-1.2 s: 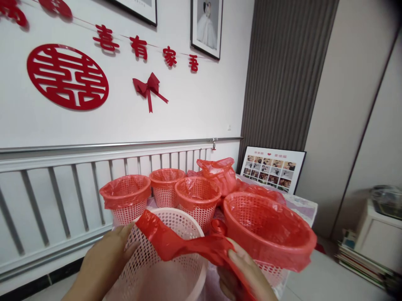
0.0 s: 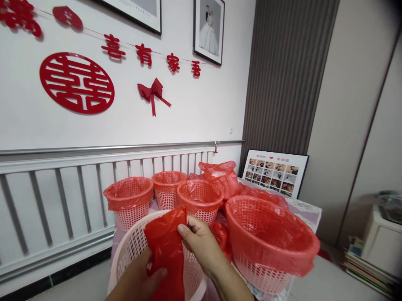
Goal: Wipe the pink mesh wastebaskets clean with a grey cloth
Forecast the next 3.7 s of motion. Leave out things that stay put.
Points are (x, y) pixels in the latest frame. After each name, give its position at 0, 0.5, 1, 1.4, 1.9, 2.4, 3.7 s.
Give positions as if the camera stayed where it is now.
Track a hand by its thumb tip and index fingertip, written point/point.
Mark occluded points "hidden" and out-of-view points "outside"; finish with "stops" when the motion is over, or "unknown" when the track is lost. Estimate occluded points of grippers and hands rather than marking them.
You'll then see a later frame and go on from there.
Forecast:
red plastic trash bag: (167, 255) (170, 259) (161, 267) (160, 268) (163, 259) (163, 259) (161, 221)
left hand: (165, 265)/(164, 260) (155, 233)/(143, 222) (161, 237)/(166, 235) (164, 243)/(165, 241) (153, 237)/(150, 242) (154, 253)/(150, 222) (156, 246)/(159, 230)
right hand: (176, 224)/(173, 230) (168, 236)/(174, 234) (174, 240)/(167, 244) (162, 248)/(169, 248) (176, 231)/(182, 239) (178, 229)/(179, 221) (195, 213)/(187, 207)

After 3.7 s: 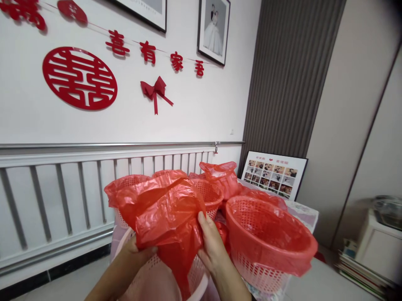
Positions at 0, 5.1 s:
red plastic trash bag: (165, 219) (157, 263)
left hand: (160, 242)/(162, 227) (162, 231)/(164, 232)
right hand: (199, 212)/(190, 206) (182, 279)/(176, 277)

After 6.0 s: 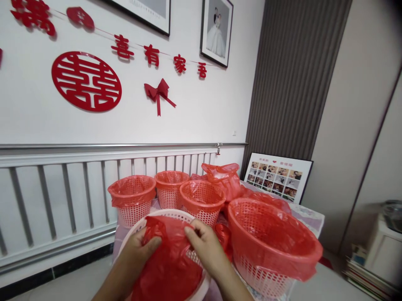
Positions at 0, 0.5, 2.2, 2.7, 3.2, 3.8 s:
red plastic trash bag: (168, 261) (164, 254) hidden (133, 254) (144, 259) (160, 248)
left hand: (163, 235)/(164, 234) (143, 225)/(145, 225) unknown
right hand: (186, 228)/(193, 238) (210, 210)/(213, 215) unknown

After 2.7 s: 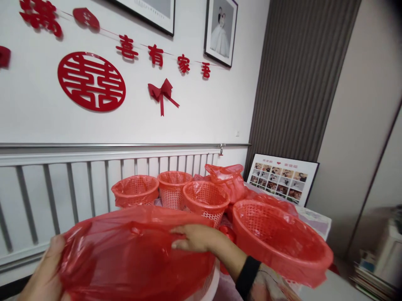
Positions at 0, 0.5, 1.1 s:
red plastic trash bag: (138, 255) (149, 260) (165, 250)
right hand: (172, 250)/(167, 235) (190, 264)/(187, 259) (206, 209)/(202, 210)

